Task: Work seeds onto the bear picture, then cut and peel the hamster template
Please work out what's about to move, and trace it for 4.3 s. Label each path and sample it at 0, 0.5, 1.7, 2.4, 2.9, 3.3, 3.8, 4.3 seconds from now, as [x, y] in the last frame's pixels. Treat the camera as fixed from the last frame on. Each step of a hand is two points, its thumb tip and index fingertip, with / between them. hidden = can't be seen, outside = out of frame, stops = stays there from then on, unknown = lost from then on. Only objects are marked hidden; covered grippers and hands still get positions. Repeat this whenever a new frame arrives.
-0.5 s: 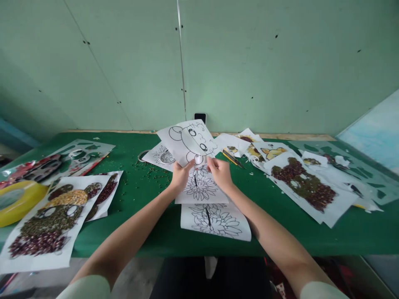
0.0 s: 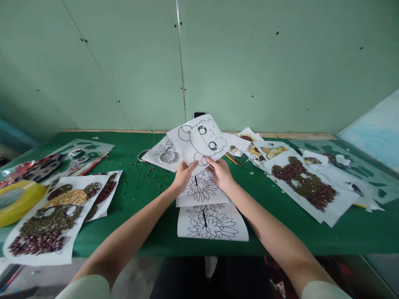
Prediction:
hamster line-drawing template sheet: [198, 141] [201, 152] [208, 153] [207, 150] [211, 150] [211, 154] stops
left hand: [199, 160]/[196, 161] [184, 149]/[183, 152] [197, 159]/[181, 166] [199, 161]/[184, 168] [202, 163]/[189, 169] stops

